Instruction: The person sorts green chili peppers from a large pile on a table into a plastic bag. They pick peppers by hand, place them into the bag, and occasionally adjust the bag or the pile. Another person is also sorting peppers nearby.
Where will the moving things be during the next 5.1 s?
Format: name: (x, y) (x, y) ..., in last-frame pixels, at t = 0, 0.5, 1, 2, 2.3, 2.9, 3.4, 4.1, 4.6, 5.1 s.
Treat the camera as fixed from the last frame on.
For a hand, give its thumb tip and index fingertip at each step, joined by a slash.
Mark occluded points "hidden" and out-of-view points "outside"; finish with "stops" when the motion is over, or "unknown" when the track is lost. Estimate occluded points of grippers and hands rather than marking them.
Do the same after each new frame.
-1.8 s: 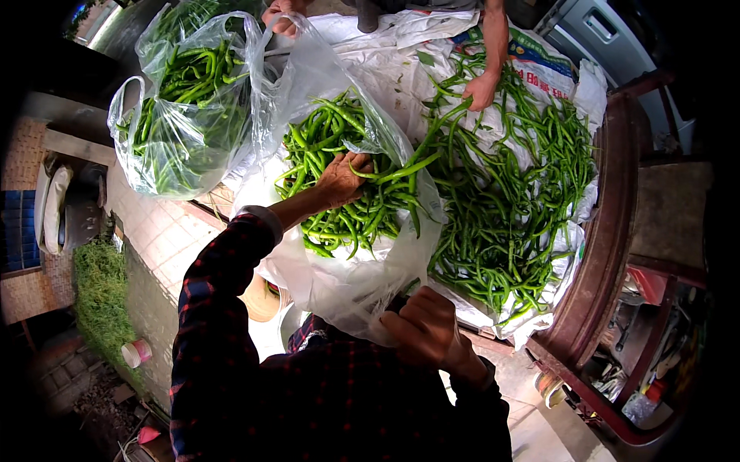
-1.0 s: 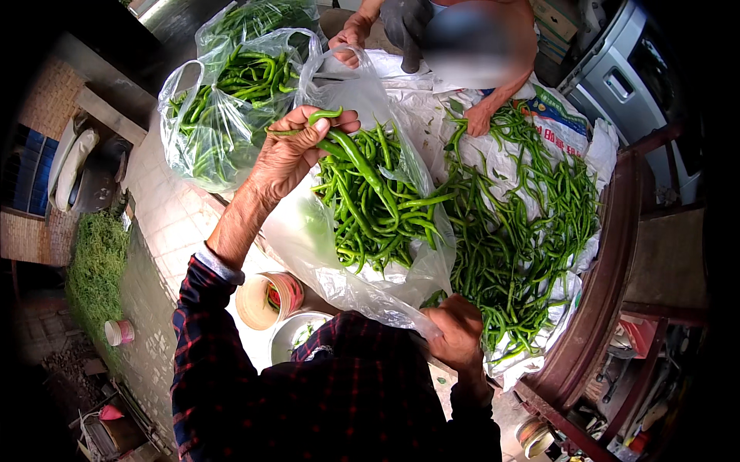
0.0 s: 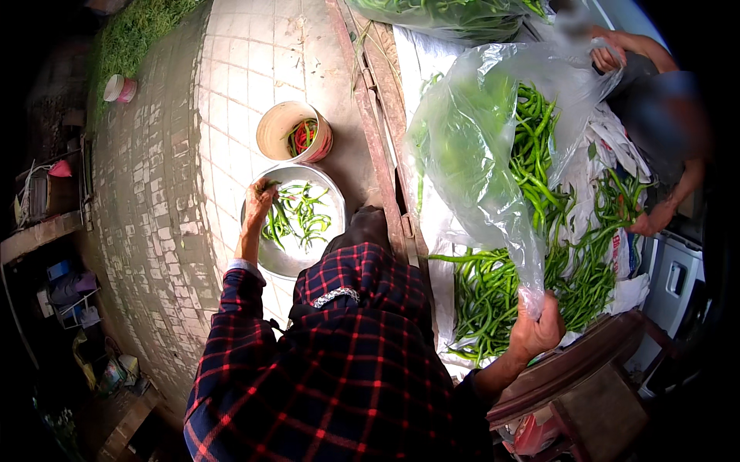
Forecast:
clear plastic bag of green chili peppers: (503, 162) (513, 166) (537, 175) (551, 179) (555, 180) (571, 184) (567, 166) (564, 155) (568, 147) (583, 165)
small bunch of green chili peppers: (275, 208) (310, 214) hidden hidden hidden hidden hidden hidden hidden hidden
few green chili peppers: hidden hidden (579, 218) (533, 212) (506, 192) (462, 176) hidden hidden hidden hidden
left hand: (273, 186)/(275, 187) (309, 211)/(304, 209) (464, 311)/(471, 302) (507, 193)/(554, 201) (485, 179)/(518, 189) (442, 150)/(470, 167) (507, 152)/(534, 131) (471, 92)/(472, 81) (489, 74)/(483, 72) (488, 100)/(478, 91)
right hand: (523, 292)/(534, 293) (530, 299)/(542, 296) (498, 296)/(511, 292) (444, 281)/(454, 281) (455, 289)/(464, 285) (501, 306)/(514, 296) (514, 291)/(537, 283) (501, 284)/(531, 284) (509, 287)/(535, 284) (519, 286)/(546, 280)

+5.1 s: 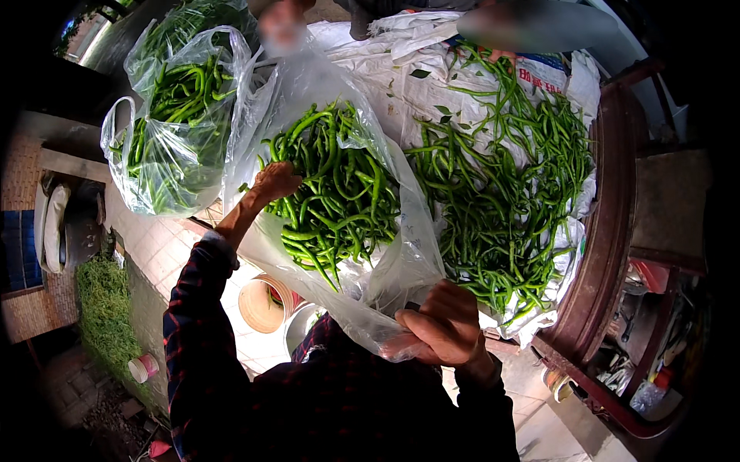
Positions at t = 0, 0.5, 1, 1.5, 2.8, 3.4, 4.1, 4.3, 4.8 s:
clear plastic bag of green chili peppers: (335, 191) (348, 197) (356, 208) (353, 210) (341, 216) (351, 215) (341, 209) (334, 210) (309, 204)
long green chili pepper: hidden hidden hidden hidden hidden (357, 219) (309, 188) (298, 180) (246, 164)
left hand: (299, 177)/(290, 179) (327, 327)/(338, 298) (268, 310)/(281, 290) (280, 298)/(284, 278) (323, 224)/(341, 209) (335, 204)/(343, 198) (302, 175)/(306, 168) (295, 167)/(298, 160) (223, 137)/(245, 129)
right hand: (384, 349)/(407, 316) (435, 318)/(414, 297) (358, 350)/(324, 342) (389, 355)/(358, 344) (422, 365)/(415, 362) (417, 361)/(412, 358) (418, 356)/(418, 348) (420, 355)/(419, 347) (419, 349)/(419, 341)

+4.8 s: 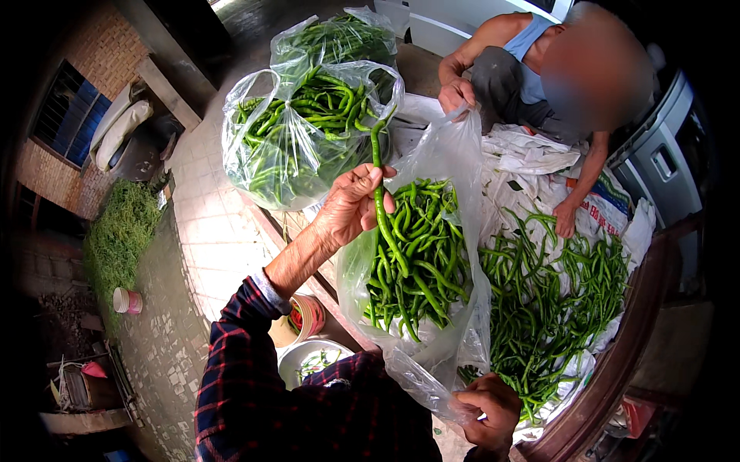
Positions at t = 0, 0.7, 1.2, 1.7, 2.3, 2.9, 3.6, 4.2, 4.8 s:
clear plastic bag of green chili peppers: (419, 260) (399, 241) (408, 232) (408, 225) (400, 233) (390, 236) (397, 246) (441, 243) (457, 265)
long green chili pepper: (379, 202) (347, 109) (363, 116) hidden hidden hidden hidden hidden hidden
curved green chili pepper: hidden hidden hidden hidden (354, 109) (330, 135) (409, 312) (382, 285) hidden
left hand: (374, 171)/(390, 174) (337, 93)/(334, 96) (348, 86)/(347, 92) (342, 88)/(342, 91) (342, 82)/(337, 82) (334, 105)/(311, 99) (443, 276)/(463, 261) (403, 259)/(402, 246) (370, 299)/(368, 283)
right hand: (453, 406)/(460, 397) (457, 385)/(463, 375) (469, 381)/(472, 360) (460, 373)/(472, 347) (468, 369)/(468, 354) (466, 374)/(457, 357) (442, 368)/(450, 354) (437, 373)/(431, 356) (435, 366)/(457, 356)

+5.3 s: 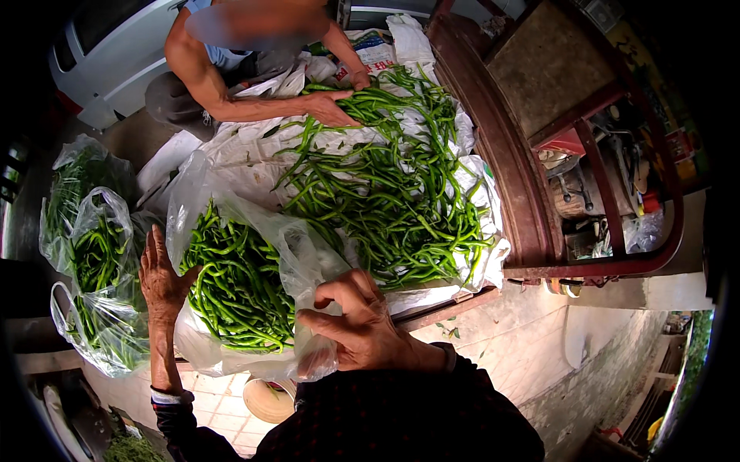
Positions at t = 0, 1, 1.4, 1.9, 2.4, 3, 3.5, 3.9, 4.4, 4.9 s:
clear plastic bag of green chili peppers: (245, 275) (245, 272) (238, 298) (235, 283) (235, 281) (227, 274) (228, 276) (227, 275) (226, 273) (233, 278)
left hand: (190, 271)/(153, 228) (128, 218)/(139, 217) (113, 242)/(113, 226) (102, 244)/(114, 229) (118, 249)/(118, 230) (126, 256)/(129, 235) (129, 262)/(133, 242) (131, 261)/(135, 241) (133, 262)/(136, 243) (168, 260)/(172, 250)
right hand: (309, 358)/(305, 318) (393, 295)/(354, 254) (406, 291)/(373, 243) (412, 287)/(381, 219) (412, 283)/(381, 215) (418, 271)/(379, 223) (410, 284)/(382, 232) (410, 289)/(383, 235) (409, 287)/(382, 235) (411, 276)/(386, 225)

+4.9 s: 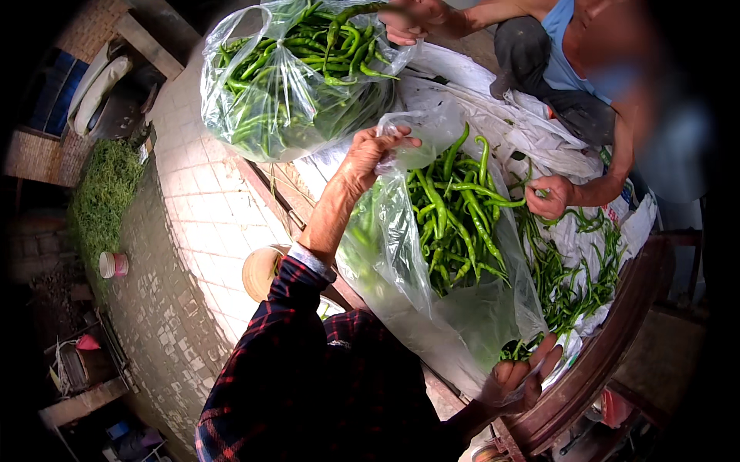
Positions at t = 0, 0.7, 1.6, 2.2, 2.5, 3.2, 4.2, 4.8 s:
clear plastic bag of green chili peppers: (445, 231) (426, 243) (444, 234) (475, 235) (498, 239) (461, 261) (550, 323) (544, 316)
left hand: (400, 136)/(408, 134) (432, 179)/(438, 177) (391, 107)/(407, 102) (312, 52)/(333, 54) (402, 96)/(400, 61) (366, 95)/(401, 92) (404, 289)/(435, 274) (386, 310)/(424, 315)
right hand: (529, 383)/(555, 342) (545, 361)/(562, 331) (538, 367)/(561, 326) (542, 420)/(559, 392) (533, 414)/(545, 378) (499, 410)/(512, 386) (488, 421)/(498, 402) (506, 419)/(511, 398)

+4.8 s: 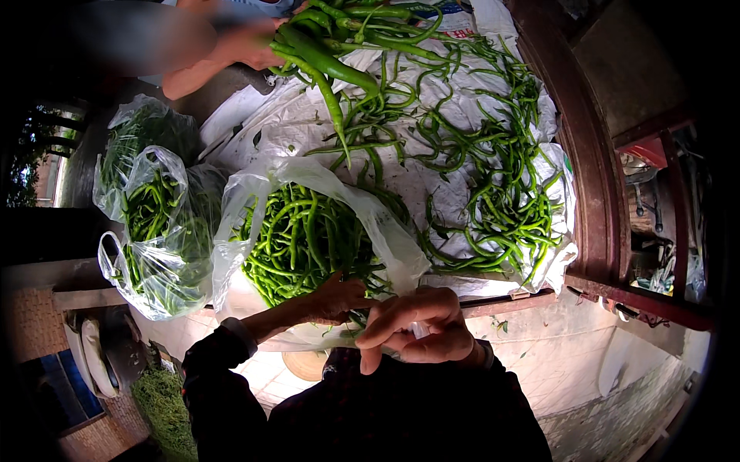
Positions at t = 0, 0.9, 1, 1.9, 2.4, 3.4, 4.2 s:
clear plastic bag of green chili peppers: (310, 248) (300, 265) (300, 265) (291, 263) (281, 260) (295, 252) (308, 249)
left hand: (349, 313)/(378, 289) (225, 223)/(203, 183) (222, 244)/(209, 196) (208, 251)/(209, 204) (300, 266)/(327, 215) (335, 251)/(339, 239) (309, 237)/(302, 230)
right hand: (408, 357)/(363, 342) (491, 329)/(453, 303) (495, 327)/(458, 301) (485, 345)/(464, 338) (480, 357)/(443, 355) (492, 346)/(454, 343) (498, 353)/(457, 354)

